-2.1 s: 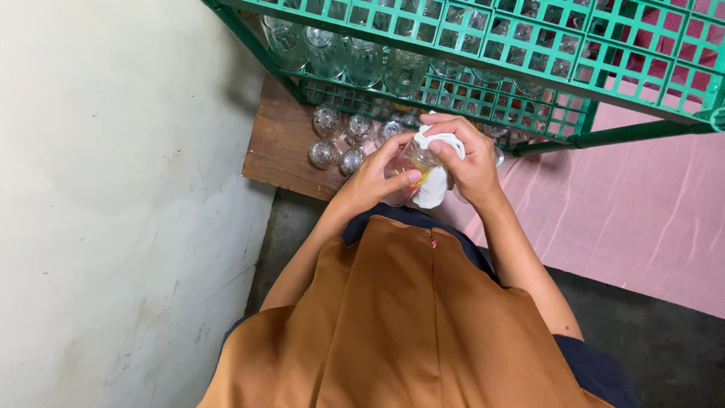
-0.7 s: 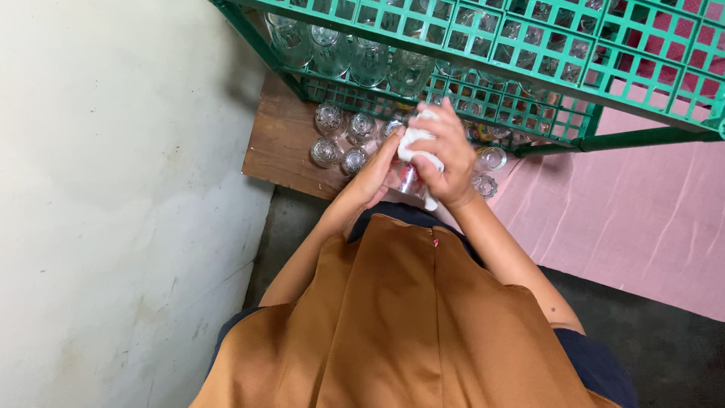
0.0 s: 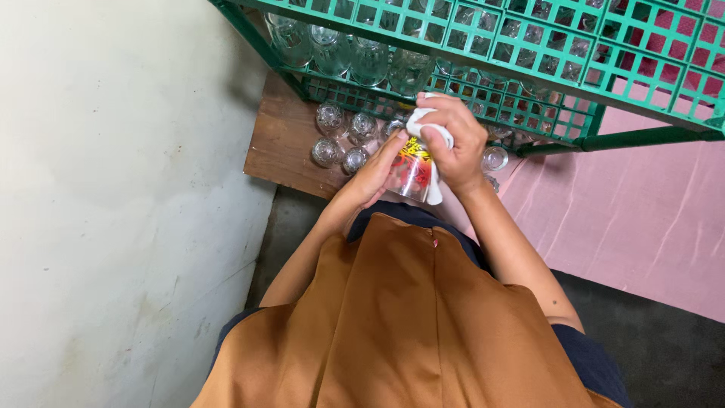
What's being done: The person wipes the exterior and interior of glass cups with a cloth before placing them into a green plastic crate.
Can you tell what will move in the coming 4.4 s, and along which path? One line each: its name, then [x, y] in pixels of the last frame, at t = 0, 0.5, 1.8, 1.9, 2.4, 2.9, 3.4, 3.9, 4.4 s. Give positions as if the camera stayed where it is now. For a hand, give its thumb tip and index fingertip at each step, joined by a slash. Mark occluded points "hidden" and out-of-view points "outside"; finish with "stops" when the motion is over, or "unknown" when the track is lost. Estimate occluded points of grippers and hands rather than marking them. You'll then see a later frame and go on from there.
white cloth: [432, 134] [415, 152] [418, 141] [407, 159] [425, 129] [417, 154] [431, 140] [398, 185] [427, 141]
left hand: [399, 136]/[417, 130] [397, 140]/[415, 139] [396, 135]/[416, 134] [392, 131]/[413, 136] [391, 132]/[417, 138] [397, 141]/[422, 147] [400, 143]/[422, 145] [388, 133]/[413, 145] [404, 152]/[416, 143]
right hand: [423, 132]/[420, 127] [413, 158]/[421, 140] [410, 146]/[410, 139] [397, 170]/[397, 161] [416, 129]/[417, 125] [420, 146]/[419, 135] [412, 145]/[418, 138] [390, 189]/[394, 178] [419, 134]/[421, 127]

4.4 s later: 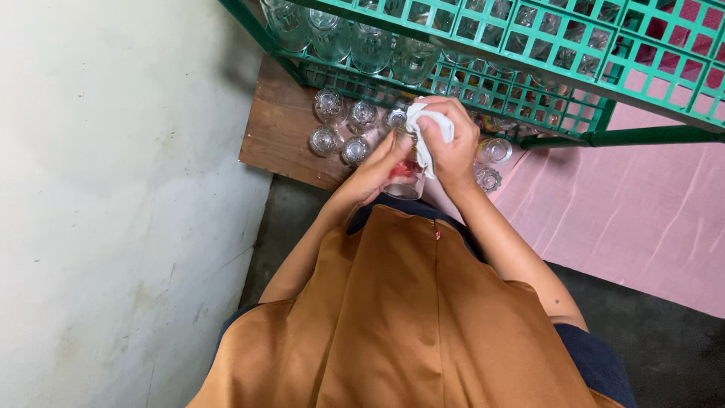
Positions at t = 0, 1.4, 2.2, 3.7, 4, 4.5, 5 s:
drinking glass with red and yellow print: [406, 164] [409, 159] [390, 130] [398, 143] [405, 141] [399, 143] [405, 140]
white cloth: [427, 130] [425, 125] [417, 134] [423, 150] [435, 143] [428, 146] [435, 145]
left hand: [403, 140]/[414, 131] [393, 125]/[422, 132] [385, 114]/[381, 111] [393, 107]/[401, 104] [398, 116]/[391, 109] [391, 111]/[390, 110] [392, 122]/[391, 106]
right hand: [419, 122]/[422, 115] [413, 144]/[416, 135] [411, 146]/[412, 117] [422, 148]/[421, 127] [419, 140]/[424, 121] [413, 147]/[434, 115] [415, 142]/[415, 122]

